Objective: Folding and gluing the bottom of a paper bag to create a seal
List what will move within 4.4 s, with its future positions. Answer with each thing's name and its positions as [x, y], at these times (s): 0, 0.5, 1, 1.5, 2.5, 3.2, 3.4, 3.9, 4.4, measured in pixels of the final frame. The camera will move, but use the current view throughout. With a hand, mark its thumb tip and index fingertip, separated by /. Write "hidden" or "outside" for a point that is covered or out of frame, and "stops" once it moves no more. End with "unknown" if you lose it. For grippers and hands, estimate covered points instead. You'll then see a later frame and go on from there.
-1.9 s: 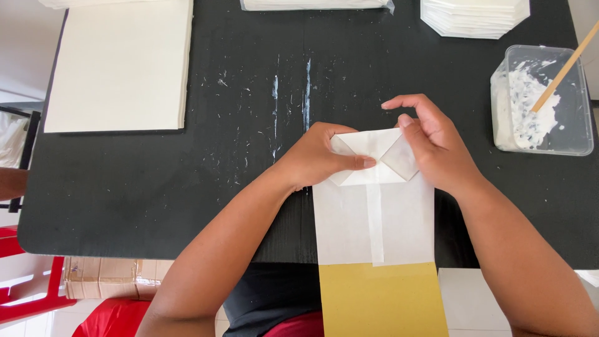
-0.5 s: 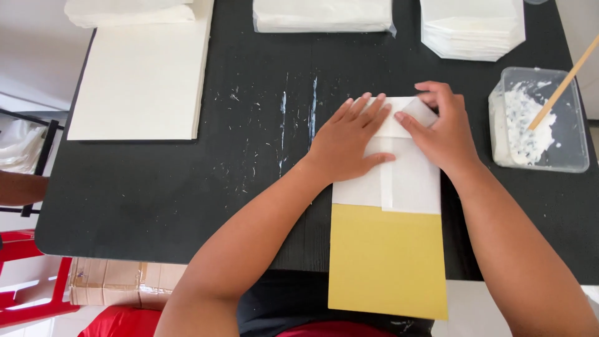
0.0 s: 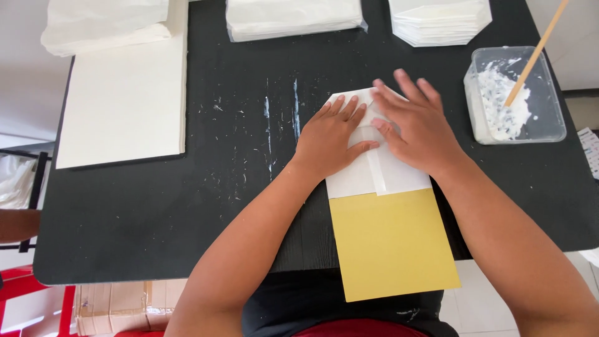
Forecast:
white and yellow paper bag: [380, 187] [379, 190] [379, 190] [379, 188] [380, 188] [380, 188] [380, 189] [387, 200] [396, 219]
wooden glue brush: [536, 53] [536, 53] outside outside [586, 65] [592, 63] [597, 71] [598, 68] [593, 64]
left hand: [378, 142]/[364, 106] [374, 143]/[362, 107] [372, 144]/[364, 108] [372, 144]/[365, 107] [371, 143]/[365, 107] [372, 142]/[365, 107] [371, 141]/[364, 105] [375, 145]/[372, 114] [384, 165]/[385, 131]
right hand: [374, 121]/[373, 96] [579, 4]/outside outside outside outside outside outside outside outside

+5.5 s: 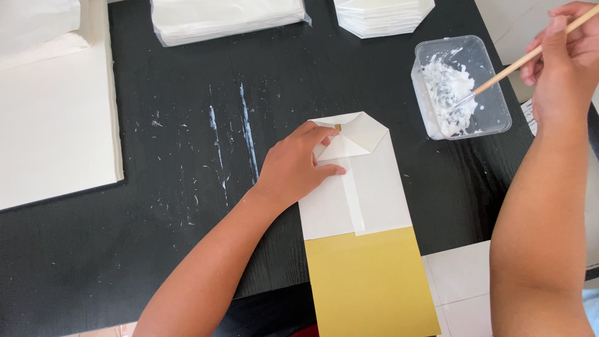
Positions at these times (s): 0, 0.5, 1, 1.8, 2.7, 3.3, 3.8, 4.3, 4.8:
wooden glue brush: [527, 58] [531, 51] [535, 51] [544, 51] [537, 47] [533, 53] [533, 48] [536, 53] [529, 49]
right hand: [560, 14]/[552, 17] [564, 15]/[562, 23] [570, 9]/[557, 23] outside/[578, 25] [561, 20]/[559, 25] [573, 13]/[561, 24] [573, 17]/[558, 20] [583, 16]/[566, 19] [573, 18]/[558, 15]

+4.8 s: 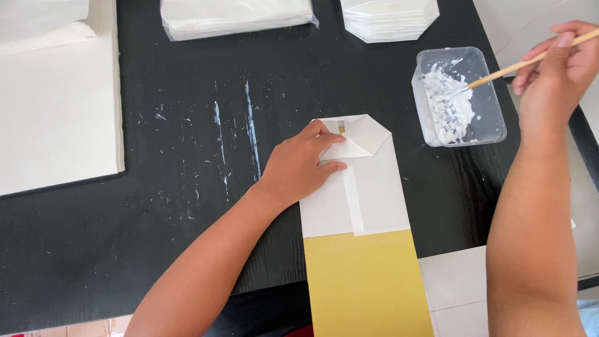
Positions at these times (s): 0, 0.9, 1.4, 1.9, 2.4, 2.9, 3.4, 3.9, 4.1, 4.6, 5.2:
white and yellow paper bag: [357, 228] [358, 239] [359, 241] [361, 243] [364, 245] [365, 244] [366, 244] [366, 243] [365, 242] [363, 239] [362, 239]
wooden glue brush: [527, 62] [529, 66] [525, 68] [523, 68] [523, 68] [522, 68] [522, 69] [519, 77] [471, 99] [435, 107] [427, 116]
left hand: [341, 165]/[340, 141] [347, 170]/[354, 137] [350, 173]/[356, 135] [344, 177]/[346, 147] [349, 175]/[350, 144] [350, 174]/[355, 148] [334, 178]/[336, 196] [341, 185]/[351, 201] [352, 194]/[360, 214] [366, 198]/[373, 195] [363, 201]/[373, 195]
right hand: [569, 34]/[555, 32] [598, 50]/[562, 61] [586, 51]/[556, 61] [581, 51]/[554, 60] [579, 51]/[554, 60] [580, 50]/[554, 60] [584, 53]/[557, 60] [580, 46]/[557, 61] [505, 74]/[496, 58] [442, 97]/[435, 87] [422, 117]/[417, 109]

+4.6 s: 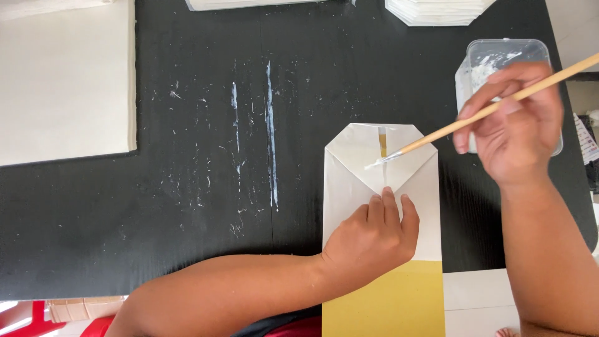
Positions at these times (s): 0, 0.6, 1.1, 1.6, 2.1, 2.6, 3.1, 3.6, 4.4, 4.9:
white and yellow paper bag: [383, 249] [381, 248] [381, 246] [380, 245] [375, 247] stops
wooden glue brush: [490, 110] [480, 121] [487, 128] [495, 130] [485, 124] [479, 129] [478, 143] [476, 147] [474, 112] [481, 129]
left hand: [391, 204]/[400, 202] [387, 207]/[399, 202] [383, 208]/[398, 202] [374, 175]/[394, 163] [336, 155]/[369, 178] [356, 166]/[366, 179] [341, 160]/[364, 179] [336, 155]/[361, 178] [331, 160]/[362, 185] [332, 160]/[362, 184]
right hand: [501, 98]/[494, 85] [474, 122]/[467, 111] [489, 121]/[484, 108] [502, 124]/[493, 107] [479, 116]/[478, 110] [471, 126]/[472, 117] [486, 134]/[489, 127] [459, 153]/[457, 142] [454, 110]/[456, 104] [476, 120]/[480, 106]

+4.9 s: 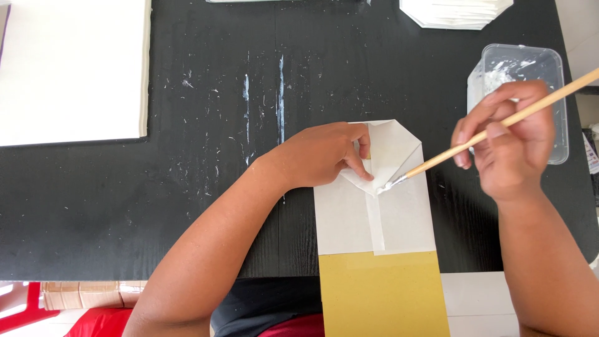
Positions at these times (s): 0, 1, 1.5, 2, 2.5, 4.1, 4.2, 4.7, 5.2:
white and yellow paper bag: [377, 243] [377, 244] [376, 244] [376, 244] [376, 244] [377, 243] [377, 243] [370, 217] [366, 210]
wooden glue brush: [494, 129] [498, 132] [495, 142] [491, 144] [492, 148] [517, 117] [518, 123] [527, 124] outside
left hand: [342, 157]/[370, 181] [342, 156]/[371, 181] [349, 158]/[363, 167] [350, 157]/[373, 174] [343, 154]/[372, 179] [342, 154]/[371, 179] [341, 152]/[372, 178] [326, 130]/[363, 154] [324, 126]/[366, 137]
right hand: [489, 120]/[494, 107] [492, 118]/[500, 110] [488, 134]/[497, 127] [473, 145]/[475, 135] [491, 139]/[496, 129] [501, 100]/[511, 93] [513, 99]/[521, 94] [554, 89]/[563, 84] outside

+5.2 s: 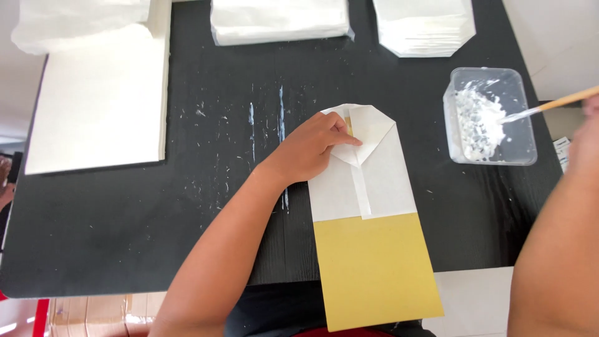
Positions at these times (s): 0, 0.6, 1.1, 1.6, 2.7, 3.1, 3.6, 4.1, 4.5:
wooden glue brush: [566, 99] [494, 73] stops
left hand: [322, 139]/[360, 146] [312, 145]/[354, 126] [336, 154]/[349, 129] [329, 141]/[343, 119] [336, 136]/[338, 132] [331, 151]/[332, 144] [335, 159]/[336, 144] [351, 166]/[346, 130] [331, 147]/[326, 140]
right hand: [593, 99]/[590, 102] [536, 74]/[561, 53] [385, 158]/[360, 119] [368, 142]/[367, 99] [371, 139]/[363, 129] [373, 140]/[376, 142] [372, 141]/[388, 159] [370, 144]/[371, 142] [371, 143]/[366, 132]

